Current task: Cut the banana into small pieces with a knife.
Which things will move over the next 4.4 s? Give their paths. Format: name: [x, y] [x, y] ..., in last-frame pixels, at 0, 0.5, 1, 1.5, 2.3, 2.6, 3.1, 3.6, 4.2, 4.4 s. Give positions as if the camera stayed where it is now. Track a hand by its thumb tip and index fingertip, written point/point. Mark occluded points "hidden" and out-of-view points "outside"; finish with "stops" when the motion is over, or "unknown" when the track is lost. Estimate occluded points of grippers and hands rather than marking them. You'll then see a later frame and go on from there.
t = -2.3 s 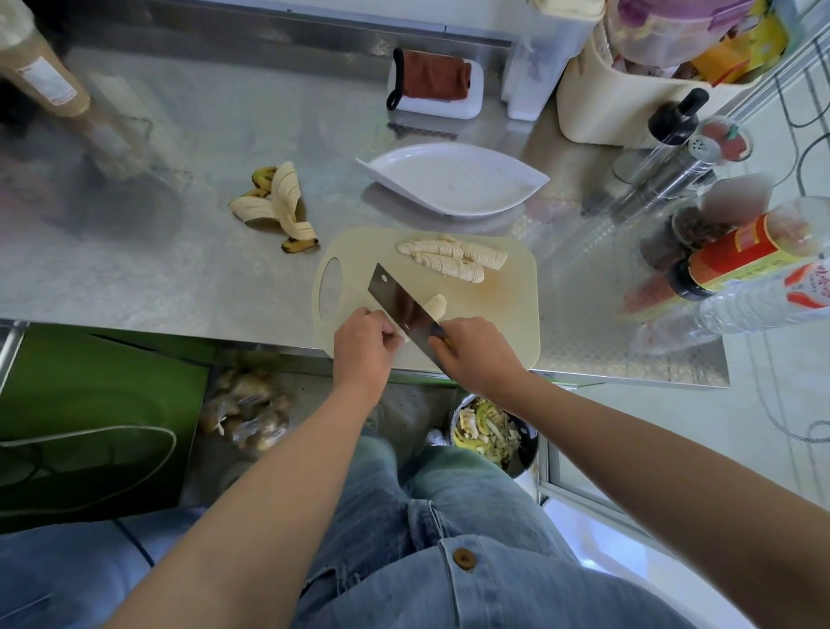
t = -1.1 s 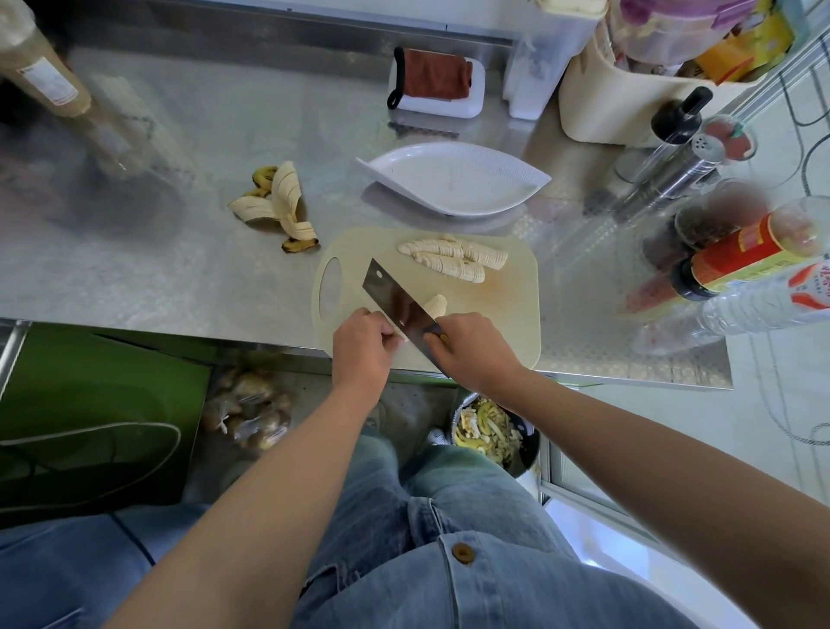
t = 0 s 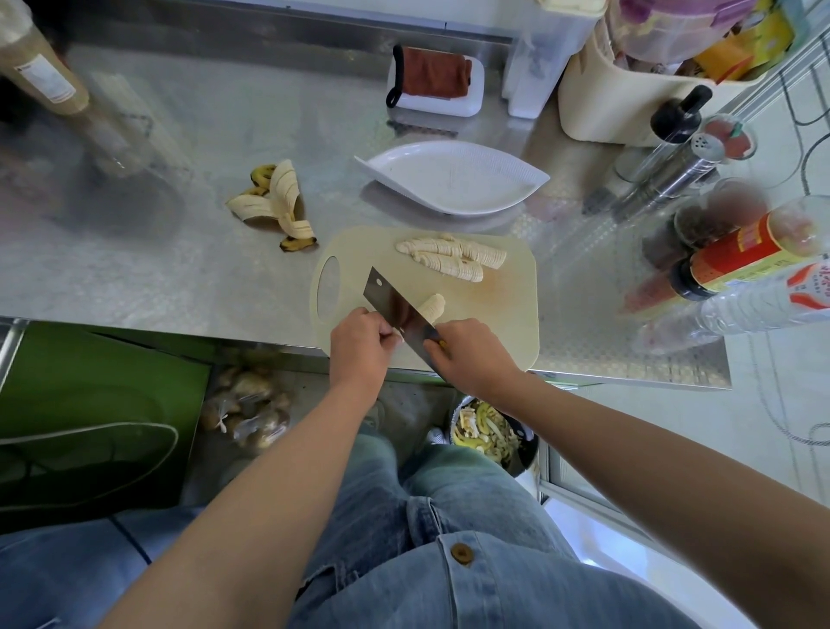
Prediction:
steel cleaver with black handle: [420, 333] [417, 327] [420, 332] [418, 331] [417, 331] [421, 333] [417, 331] [418, 330] [416, 327] [431, 317]
right hand: [430, 339]/[448, 354] [426, 330]/[434, 341] [428, 336]/[445, 352] [425, 336]/[442, 351] [427, 335]/[440, 349] [431, 336]/[448, 352] [425, 334]/[437, 347] [428, 334]/[444, 351] [425, 332]/[432, 344] [442, 325]/[460, 343]

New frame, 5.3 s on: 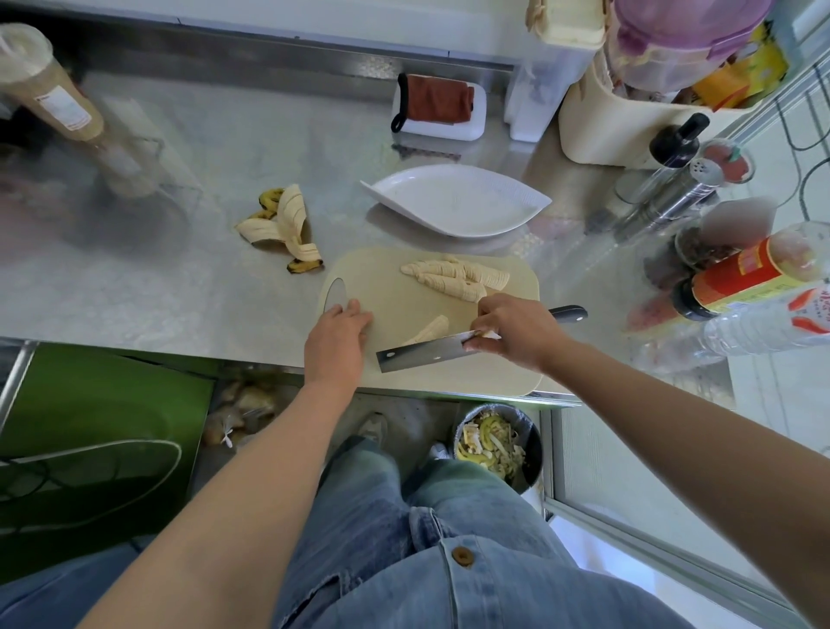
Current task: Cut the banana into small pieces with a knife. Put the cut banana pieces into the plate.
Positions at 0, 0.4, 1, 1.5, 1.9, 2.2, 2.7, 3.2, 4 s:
steel cleaver with black handle: [467, 341] [458, 323] [505, 325] [504, 323] [493, 329] [474, 336] [465, 345] [487, 315] [479, 232]
peeled banana section: [427, 333] [423, 331] [418, 328] [418, 328] [418, 328] [418, 330] [416, 332] [439, 296] [445, 205]
left hand: [358, 327]/[367, 313] [357, 320]/[358, 308] [381, 339]/[367, 311] [410, 348]/[370, 303] [410, 343]/[373, 306] [408, 335]/[371, 309] [409, 332]/[372, 308] [378, 298]/[370, 301] [443, 241]/[456, 219]
right hand: [462, 342]/[469, 333] [453, 320]/[462, 315] [512, 318]/[520, 316] [512, 316]/[519, 318] [501, 322]/[504, 322] [479, 328]/[475, 311] [467, 333]/[456, 304] [490, 310]/[482, 298] [485, 218]/[481, 218]

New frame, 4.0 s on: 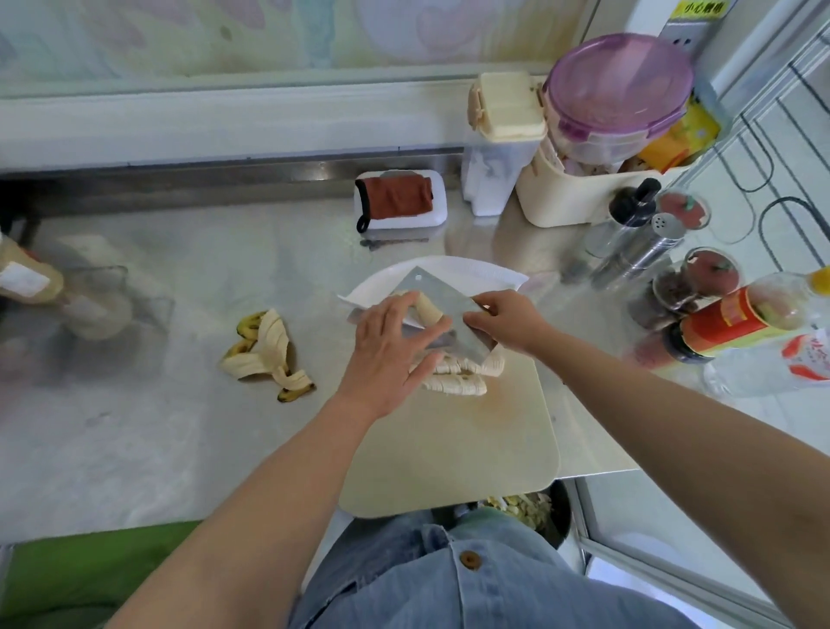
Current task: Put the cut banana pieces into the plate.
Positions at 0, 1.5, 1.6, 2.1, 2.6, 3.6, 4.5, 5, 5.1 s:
steel cleaver with black handle: [466, 327] [479, 319] [485, 321] [500, 303] [471, 303] [492, 306] [483, 307] [488, 301] [496, 294]
peeled banana section: [427, 310] [405, 295] [402, 296] [408, 301] [396, 302] hidden hidden [396, 304] [396, 304]
left hand: [433, 350]/[440, 321] [418, 313]/[424, 294] [412, 314]/[417, 292] [396, 303]/[394, 308] [384, 312]/[376, 301] [412, 267]/[426, 289] [407, 274]/[415, 290] [371, 250]/[401, 272] [361, 251]/[377, 272]
right hand: [469, 314]/[464, 311] [480, 309]/[476, 306] [485, 311]/[481, 308] [509, 293]/[497, 283] [488, 293]/[468, 280] [513, 312]/[496, 308] [497, 310]/[482, 311] [506, 306]/[486, 300] [514, 299]/[502, 293]

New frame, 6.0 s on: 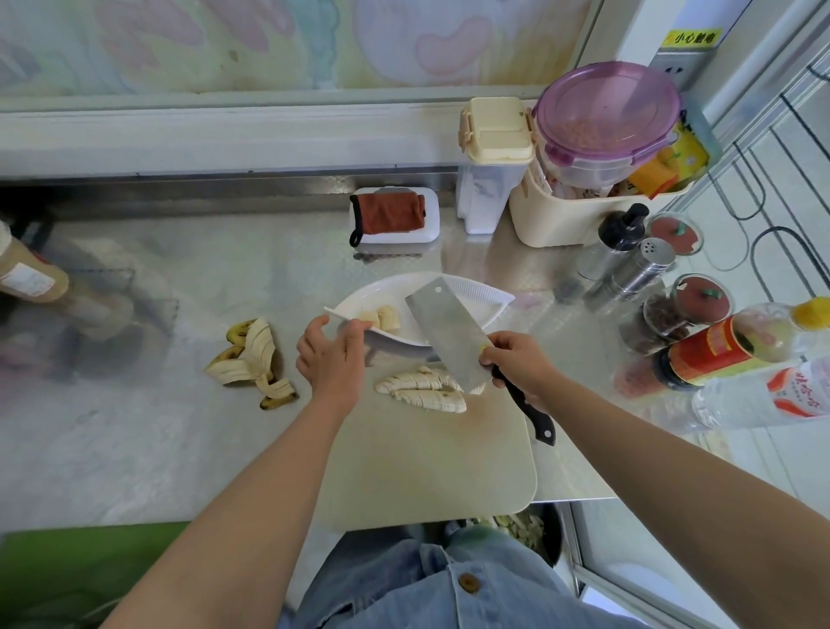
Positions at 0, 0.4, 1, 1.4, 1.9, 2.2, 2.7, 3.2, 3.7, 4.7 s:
steel cleaver with black handle: [472, 354] [487, 359] [474, 354] [511, 363] [563, 411] [542, 403] [520, 400] [512, 405] [515, 408] [519, 392]
peeled banana section: [449, 379] [449, 379] [449, 379] [449, 379] [449, 379] [449, 379] [460, 382] [455, 379] [459, 379] [467, 356]
left hand: [358, 325]/[359, 324] [372, 332]/[379, 335] [379, 347]/[367, 319] [389, 356]/[376, 324] [424, 401]/[410, 368] [434, 406]/[410, 367] [432, 400]/[408, 363] [437, 396]/[416, 365] [440, 388]/[429, 362] [443, 374]/[444, 341]
right hand: [486, 361]/[477, 357] [500, 366]/[491, 362] [489, 361]/[479, 358] [529, 372]/[519, 368] [576, 404]/[585, 416] [555, 395]/[577, 409] [531, 393]/[545, 404] [516, 393]/[522, 406] [522, 396]/[533, 411] [528, 383]/[535, 397]

